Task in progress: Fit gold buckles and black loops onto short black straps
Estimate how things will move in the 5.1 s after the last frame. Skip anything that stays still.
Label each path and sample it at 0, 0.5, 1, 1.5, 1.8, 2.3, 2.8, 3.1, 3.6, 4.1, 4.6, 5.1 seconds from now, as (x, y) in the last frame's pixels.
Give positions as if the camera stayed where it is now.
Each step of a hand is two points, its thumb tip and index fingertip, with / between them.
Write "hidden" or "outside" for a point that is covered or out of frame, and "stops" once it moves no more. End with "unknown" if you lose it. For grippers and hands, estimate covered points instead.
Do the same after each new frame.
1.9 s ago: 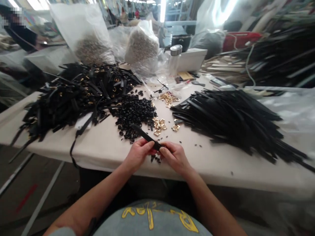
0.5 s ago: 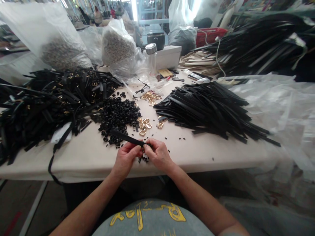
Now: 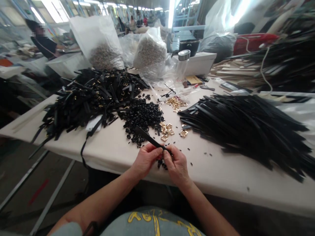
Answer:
short black strap with buckle fitted: (153, 141) (136, 135) (77, 88) hidden hidden hidden hidden hidden hidden hidden hidden hidden
short black strap: hidden hidden hidden hidden hidden (172, 135) (156, 166) (158, 163) (159, 169) (161, 171) (165, 176) (168, 169)
left hand: (163, 150)/(163, 146) (140, 137)/(142, 135) (72, 95)/(76, 95) (124, 137)/(124, 132) (139, 145)/(137, 139) (147, 150)/(146, 141) (139, 153)/(140, 147) (144, 158)/(143, 152) (149, 164)/(149, 162) (151, 166)/(150, 162) (155, 174)/(160, 172) (140, 157)/(142, 161)
right hand: (165, 151)/(162, 155) (170, 150)/(167, 141) (171, 150)/(168, 146) (213, 136)/(213, 132) (212, 135)/(210, 134) (194, 145)/(190, 148) (177, 175)/(175, 182) (169, 173)/(167, 164) (160, 173)/(160, 169) (162, 172)/(161, 172) (165, 175)/(164, 179) (169, 171)/(168, 174)

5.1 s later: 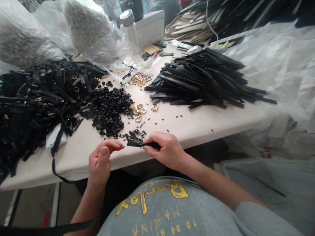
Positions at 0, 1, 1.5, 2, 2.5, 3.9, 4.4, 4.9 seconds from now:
short black strap: (145, 144) (148, 140) (164, 129) (156, 133) (145, 136) (135, 147) (134, 144) (137, 147)
small black loop: hidden hidden (137, 130) (136, 133) (136, 134) (135, 147) (134, 144) (135, 147)
left hand: (109, 146)/(118, 149) (139, 141)/(141, 145) (136, 132)/(138, 130) (139, 137)/(133, 138) (136, 134)/(134, 137) (135, 149)/(131, 144) (125, 141)/(126, 151) (125, 142)/(126, 153)
right hand: (146, 146)/(146, 148) (150, 141)/(151, 144) (159, 129)/(162, 132) (151, 134)/(153, 136) (143, 136)/(145, 140) (144, 143)/(137, 135) (141, 144)/(136, 137) (137, 151)/(136, 147)

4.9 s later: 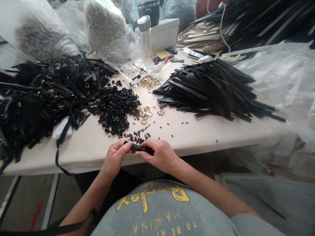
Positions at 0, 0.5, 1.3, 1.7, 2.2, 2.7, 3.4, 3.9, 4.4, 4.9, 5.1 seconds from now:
short black strap: (141, 149) (144, 146) (155, 140) (163, 133) stops
left hand: (130, 143)/(130, 153) (130, 139)/(136, 146) (125, 134)/(129, 143) (97, 114)/(99, 116) (114, 120)/(114, 122) (112, 114)/(111, 113) (101, 133)/(100, 134) (101, 135)/(100, 137) (102, 134)/(102, 136) (101, 119)/(102, 121) (101, 117)/(101, 119)
right hand: (140, 152)/(140, 149) (142, 149)/(140, 145) (149, 140)/(151, 145) (157, 132)/(160, 137) stops

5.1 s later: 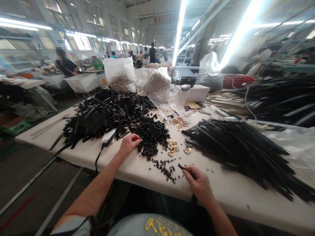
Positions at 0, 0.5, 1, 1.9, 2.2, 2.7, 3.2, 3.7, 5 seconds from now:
short black strap: (189, 172) (190, 172) (189, 174) (191, 176) (192, 178) (195, 181) (197, 181) (196, 185) (192, 189)
gold buckle: hidden hidden hidden hidden hidden (176, 148) (183, 166) (185, 173) (185, 182)
left hand: (139, 138)/(138, 139) (126, 132)/(128, 134) (126, 130)/(124, 129) (145, 147)/(147, 146) (165, 155)/(165, 152) (174, 152)/(172, 154) (184, 165)/(180, 159) (184, 171)/(181, 165) (185, 183)/(182, 176)
right hand: (183, 170)/(183, 173) (183, 171)/(182, 173) (184, 171)/(182, 173) (185, 174)/(183, 175) (187, 175)/(185, 176) (189, 178)/(188, 180) (192, 177)/(191, 178) (192, 182)/(189, 180) (187, 188)/(187, 185)

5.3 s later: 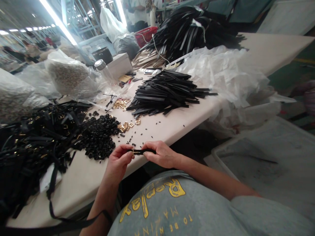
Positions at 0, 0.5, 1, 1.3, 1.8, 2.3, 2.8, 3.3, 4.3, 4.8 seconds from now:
short black strap: (143, 151) (143, 153) (142, 154) (144, 155) (142, 154) (142, 155) (141, 156) (142, 156) (141, 164) (140, 156)
gold buckle: (133, 153) (137, 156) (140, 154) (141, 153) (138, 154) (140, 154) (140, 156) (141, 157) (141, 165) (141, 155)
left hand: (132, 152)/(130, 149) (136, 154)/(135, 148) (140, 156)/(136, 154) (140, 157)/(138, 154) (136, 153)/(134, 151) (140, 157)/(137, 157) (138, 158)/(136, 158) (140, 160)/(136, 160) (139, 165)/(133, 166) (138, 160)/(138, 160)
right hand: (145, 154)/(140, 156) (141, 156)/(140, 160) (139, 159)/(146, 161) (143, 158)/(147, 163) (146, 157)/(143, 158) (145, 158)/(141, 159) (144, 158)/(141, 160) (145, 159)/(142, 161) (144, 167)/(142, 167) (143, 157)/(144, 160)

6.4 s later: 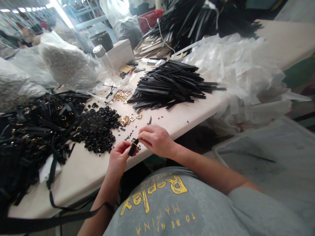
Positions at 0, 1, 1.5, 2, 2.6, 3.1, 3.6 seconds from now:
short black strap: (139, 139) (132, 119) (135, 117) (136, 119) (134, 121) (130, 123) (124, 126)
gold buckle: (135, 145) (136, 130) (139, 125) (138, 127) (137, 128) (134, 131) (131, 136)
small black loop: hidden hidden hidden (114, 115) (116, 131) (124, 138) (127, 139)
left hand: (135, 146)/(133, 147) (135, 140)/(137, 139) (114, 121)/(114, 120) (115, 116)/(114, 116) (118, 133)/(115, 134) (124, 138)/(123, 136) (128, 139)/(126, 138)
right hand: (138, 140)/(140, 142) (136, 133)/(137, 136) (140, 129)/(141, 130) (139, 130)/(140, 131) (137, 131)/(139, 132) (134, 136)/(136, 137) (133, 140)/(136, 142)

